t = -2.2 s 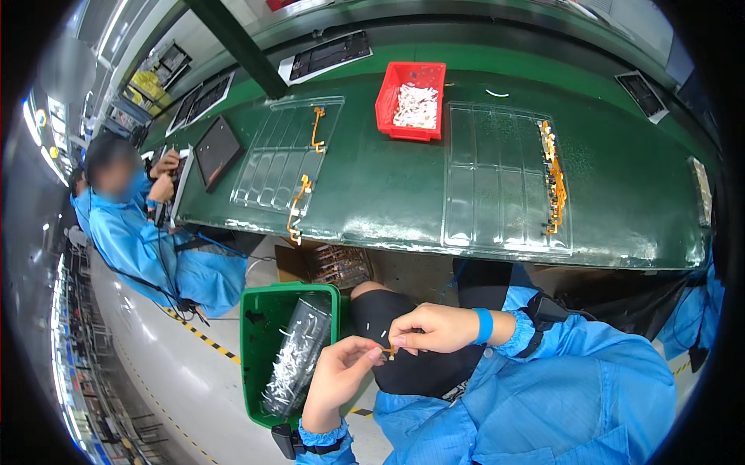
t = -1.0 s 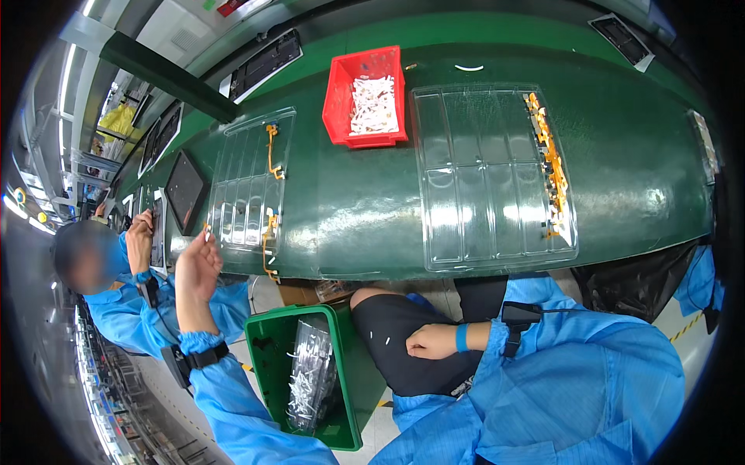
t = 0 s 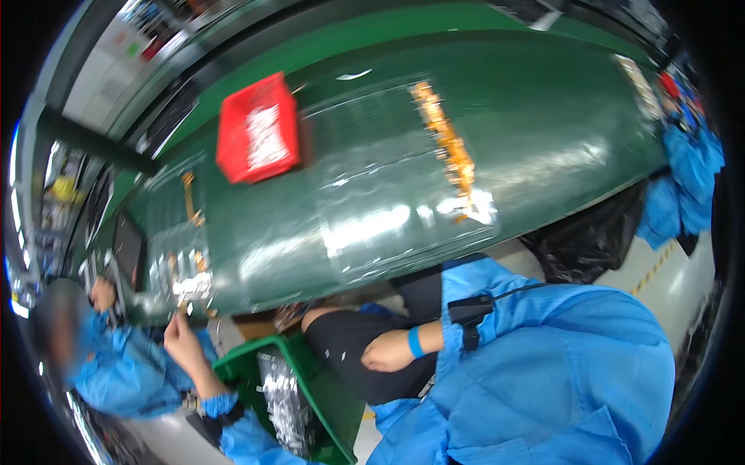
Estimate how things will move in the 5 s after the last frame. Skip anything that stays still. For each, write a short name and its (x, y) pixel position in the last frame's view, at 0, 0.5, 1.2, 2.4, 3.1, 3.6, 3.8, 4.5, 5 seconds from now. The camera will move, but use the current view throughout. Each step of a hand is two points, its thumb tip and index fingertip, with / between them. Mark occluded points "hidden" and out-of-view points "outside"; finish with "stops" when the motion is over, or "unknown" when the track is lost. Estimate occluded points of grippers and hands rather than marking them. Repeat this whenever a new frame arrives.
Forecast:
orange flex cable: hidden (468, 185) (406, 153) (316, 430) (307, 405) (317, 410) (338, 418) (319, 415) (324, 412)
left hand: (180, 312)/(180, 310) (467, 232)/(470, 211) (390, 157)/(392, 152) (311, 463)/(322, 460) (324, 435)/(312, 433) (333, 419)/(331, 424) (334, 419)/(332, 422) (329, 421)/(319, 427) (328, 413)/(324, 417)
right hand: (373, 369)/(375, 366) (488, 195)/(480, 172) (469, 213)/(460, 178) (316, 383)/(306, 396) (328, 416)/(330, 415) (333, 417)/(339, 415) (332, 413)/(339, 410) (313, 411)/(315, 412) (317, 410)/(319, 410)

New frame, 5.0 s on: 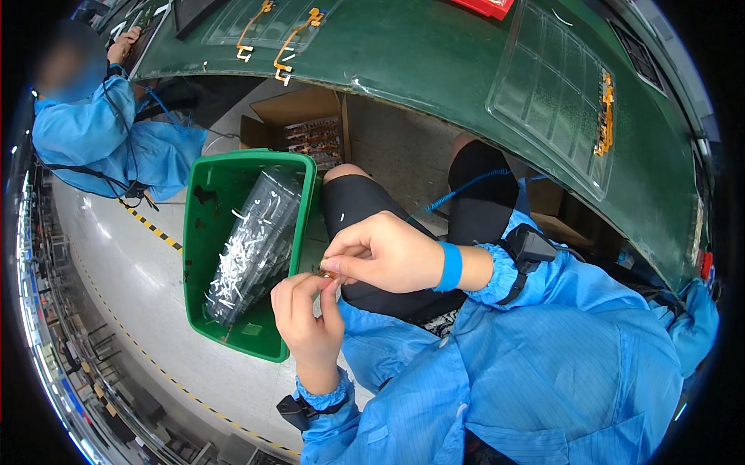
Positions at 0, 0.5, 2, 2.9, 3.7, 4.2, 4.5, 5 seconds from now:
orange flex cable: (327, 274) (326, 264) (381, 272) (374, 259) (390, 277) (389, 267) (394, 270) (385, 270)
left hand: (326, 280)/(321, 282) (248, 293)/(226, 284) (343, 261)/(330, 239) (233, 299)/(214, 296) (352, 279)/(357, 260) (373, 275)/(369, 261) (384, 273)/(386, 262) (259, 282)/(253, 270)
right hand: (329, 265)/(324, 268) (340, 250)/(332, 257) (399, 278)/(394, 284) (403, 265)/(395, 268) (437, 283)/(425, 279) (408, 269)/(402, 272) stops

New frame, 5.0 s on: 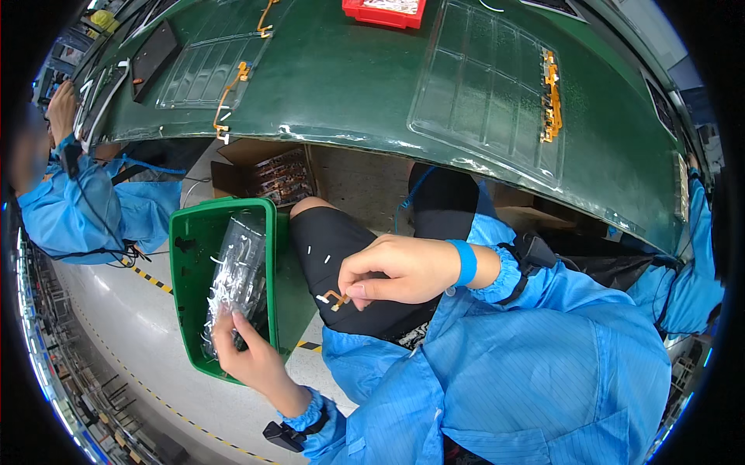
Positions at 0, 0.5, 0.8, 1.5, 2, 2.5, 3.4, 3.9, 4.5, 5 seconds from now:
orange flex cable: (336, 299) (341, 270) (221, 72) (190, 67) (198, 103) (203, 92) stops
orange flex cable: hidden hidden hidden hidden hidden hidden (549, 106) (546, 111) (544, 104) (534, 105)
left hand: (241, 321)/(234, 311) (329, 264)/(331, 265) (182, 74)/(197, 75) (166, 87)/(172, 87) (178, 129)/(184, 133) (177, 108)/(171, 107) (532, 152)/(536, 139) (534, 144)/(537, 131) (539, 133)/(533, 130) (533, 116)/(525, 114)
right hand: (356, 294)/(355, 296) (368, 248)/(356, 254) (389, 224)/(382, 239) (391, 237)/(391, 247) (391, 247)/(390, 253) (441, 259)/(436, 258) (549, 159)/(555, 130) stops

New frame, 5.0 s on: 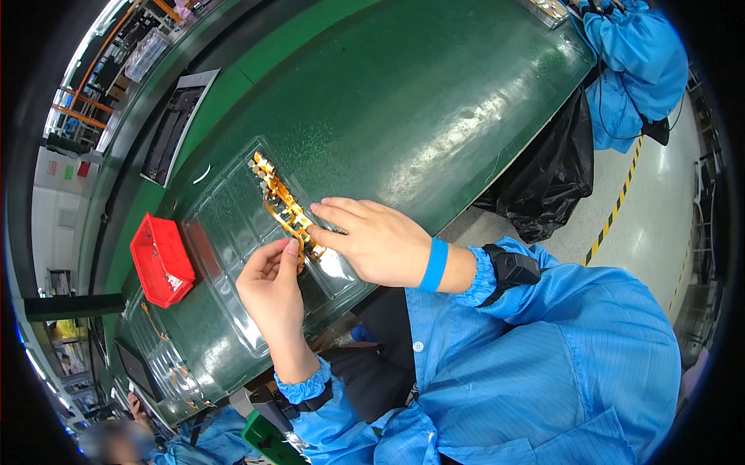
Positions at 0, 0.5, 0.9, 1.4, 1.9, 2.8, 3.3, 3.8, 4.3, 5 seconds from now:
orange flex cable: (285, 228) (210, 340) (281, 444) outside (322, 460) (320, 458) (321, 462) (325, 463) (321, 460) (334, 454)
left hand: (291, 243)/(290, 241) (218, 374)/(211, 363) (301, 462)/(299, 451) outside outside outside (335, 454)/(329, 461) (343, 452)/(339, 456) outside (342, 450)/(345, 446)
right hand: (347, 248)/(321, 227) (349, 241)/(315, 226) (310, 395)/(315, 406) (309, 446)/(314, 454) (324, 454)/(317, 452) (315, 451)/(317, 450) (317, 456)/(318, 453) (326, 458)/(325, 454) (320, 454)/(320, 452) (332, 453)/(337, 447)

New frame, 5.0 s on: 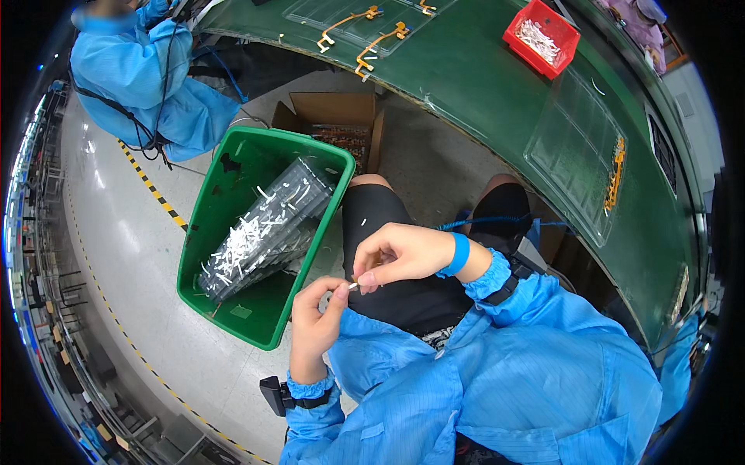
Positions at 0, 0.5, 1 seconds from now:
orange flex cable: (354, 285) (349, 271) (339, 260)
left hand: (343, 288)/(347, 288) (347, 280)/(343, 271) (252, 285)/(248, 281)
right hand: (364, 283)/(361, 283) (361, 270)/(355, 273) (365, 257)/(360, 261)

